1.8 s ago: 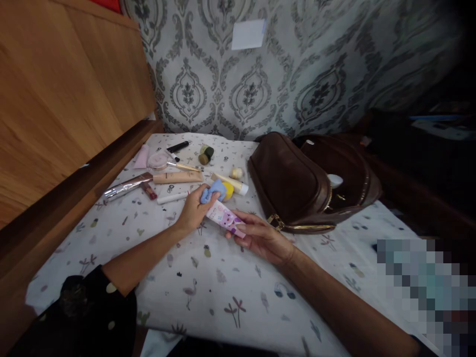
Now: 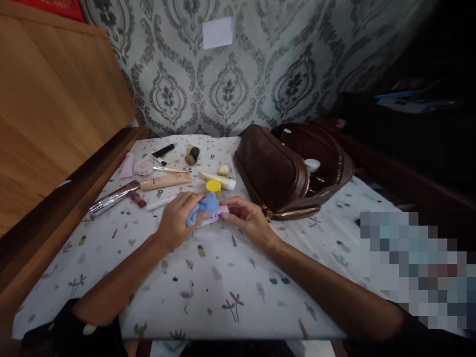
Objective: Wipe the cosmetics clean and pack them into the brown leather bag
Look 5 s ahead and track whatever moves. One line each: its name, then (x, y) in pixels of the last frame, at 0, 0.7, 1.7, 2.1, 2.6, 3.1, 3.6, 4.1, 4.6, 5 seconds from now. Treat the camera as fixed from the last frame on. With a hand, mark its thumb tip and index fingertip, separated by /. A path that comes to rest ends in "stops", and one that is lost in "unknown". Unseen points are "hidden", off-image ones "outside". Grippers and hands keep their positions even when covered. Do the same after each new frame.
white and purple printed tube with pink cap: (215, 216) (213, 213) (233, 249) (256, 222) (323, 215) (351, 221) outside (362, 171) (324, 186) (317, 187)
blue cloth: (203, 207) (194, 210) (214, 237) (237, 212) (292, 233) (262, 207) (262, 173) (253, 176) (252, 174) (253, 167)
left hand: (206, 211)/(208, 200) (206, 215)/(191, 217) (231, 213)/(221, 224) (249, 182)/(247, 189) (309, 214)/(303, 220) (304, 225)/(316, 228) (305, 189)/(334, 182) (288, 199)/(324, 196) (291, 198)/(324, 192) (290, 194)/(310, 190)
right hand: (221, 216)/(220, 206) (228, 206)/(226, 196) (224, 240)/(218, 234) (263, 217)/(256, 205) (374, 205)/(342, 200) (412, 229)/(402, 199) outside (380, 152)/(378, 143) (324, 180)/(325, 182) (337, 176)/(322, 181)

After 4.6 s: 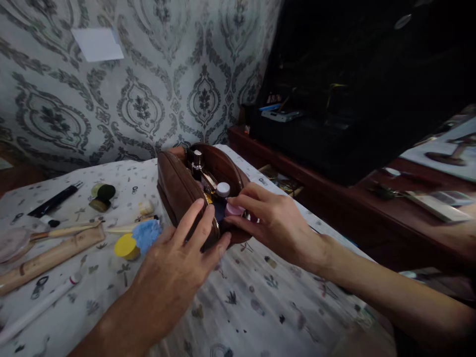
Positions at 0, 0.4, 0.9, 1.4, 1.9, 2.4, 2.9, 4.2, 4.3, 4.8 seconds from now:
blue cloth: (147, 235) (134, 234) (130, 237) (134, 240) (162, 283) (126, 268) (111, 269) (106, 321) (104, 321) (95, 318)
cream tube with white cap: (123, 229) (123, 229) (123, 229) (123, 229) (123, 229) (123, 229) (130, 237) (147, 335) (144, 336) (132, 314)
left hand: (199, 249)/(228, 231) (191, 253)/(214, 234) (176, 263)/(198, 253) (195, 254)/(202, 246) (161, 278)/(171, 262) (121, 262)/(135, 236) (104, 261)/(113, 242) (115, 305)/(134, 294) (118, 298)/(127, 300) (113, 274)/(117, 278)
right hand: (227, 214)/(230, 211) (233, 209)/(228, 210) (241, 211)/(233, 212) (250, 219)/(234, 205) (194, 283)/(164, 272) (149, 245)/(138, 220) (144, 244)/(141, 227) (117, 340)/(136, 342) (114, 350)/(136, 340) (122, 337)/(136, 298)

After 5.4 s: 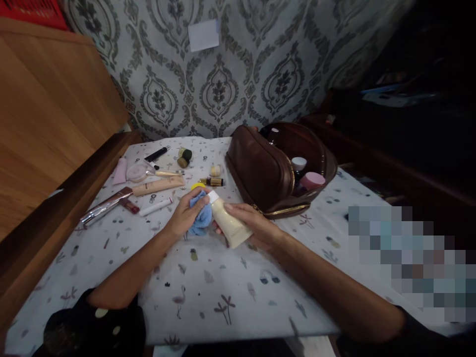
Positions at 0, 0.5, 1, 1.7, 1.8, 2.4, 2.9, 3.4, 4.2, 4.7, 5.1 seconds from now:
blue cloth: (200, 215) (197, 218) (197, 218) (201, 216) (199, 215) (206, 213) (216, 215) (210, 212) stops
cream tube with white cap: (228, 221) (226, 222) (223, 223) (227, 225) (226, 223) (227, 227) (236, 212) (233, 219) (233, 213) (231, 217) (232, 217)
left hand: (209, 196)/(211, 196) (209, 199)/(210, 196) (207, 194)/(209, 199) (210, 194)/(207, 202) (207, 191)/(204, 202) (219, 202)/(210, 191) (224, 226)/(216, 211) (208, 216)/(213, 196) (217, 207)/(219, 187) (217, 207)/(210, 193) (216, 209)/(217, 201)
right hand: (221, 204)/(217, 218) (219, 203)/(218, 212) (216, 211)/(213, 206) (221, 207)/(213, 210) (221, 206)/(213, 213) (223, 205)/(215, 208) (232, 193)/(227, 200) (227, 197)/(221, 204) (231, 193)/(223, 196) stops

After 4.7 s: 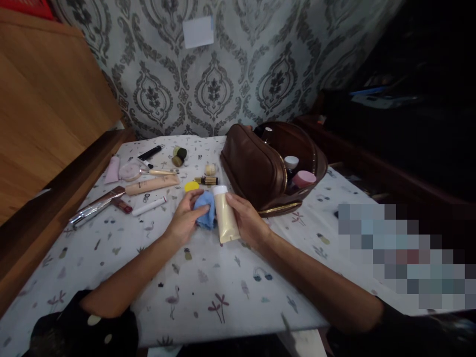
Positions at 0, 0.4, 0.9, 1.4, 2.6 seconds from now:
cream tube with white cap: (225, 215) (226, 215) (230, 214) (226, 214) (244, 212)
left hand: (211, 205)/(205, 192) (211, 207)/(211, 200) (208, 206)/(209, 199) (207, 205)/(208, 199) (217, 194)/(209, 192)
right hand: (223, 193)/(218, 198) (224, 194)/(217, 196) (222, 195)/(218, 197) (224, 194)/(222, 197) (256, 211)/(235, 202)

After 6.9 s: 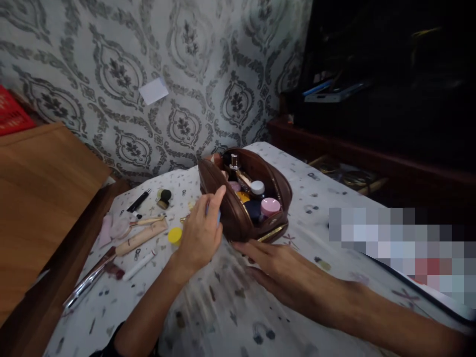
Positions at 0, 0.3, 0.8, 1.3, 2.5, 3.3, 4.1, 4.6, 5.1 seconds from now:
blue cloth: (219, 215) (191, 223) (160, 231) (138, 237) hidden (133, 268) (164, 223) (139, 250) (152, 263)
pale pink tube with silver cap: (104, 231) (104, 231) (104, 231) (104, 231) hidden (144, 240) (167, 241) (163, 256) (191, 266)
left hand: (213, 219)/(225, 187) (183, 233)/(194, 214) (140, 239)/(147, 233) (127, 233)/(133, 226) unknown

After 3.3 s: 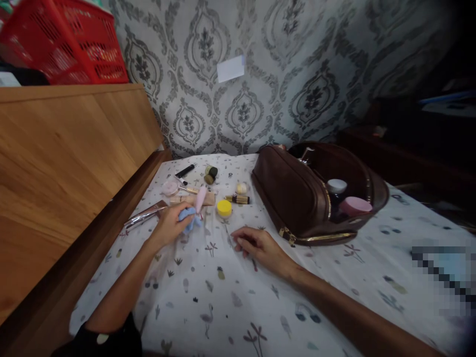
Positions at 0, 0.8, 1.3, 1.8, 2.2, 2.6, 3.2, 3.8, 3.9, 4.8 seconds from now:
blue cloth: (189, 218) (214, 193) (201, 205) (211, 219) (219, 231) (219, 234) (218, 233) (208, 228) stops
pale pink tube with silver cap: (200, 200) (212, 209) (215, 218) (246, 234) (241, 240) (241, 243) (237, 235) (249, 238) stops
left hand: (190, 213)/(192, 211) (227, 190)/(226, 188) (217, 190)/(210, 188) unknown
right hand: (235, 240)/(231, 240) (236, 240)/(230, 230) (232, 244)/(226, 221) (244, 231)/(242, 234) (240, 239)/(243, 243) (239, 243)/(238, 245) (238, 247)/(239, 235) (243, 232)/(241, 234) stops

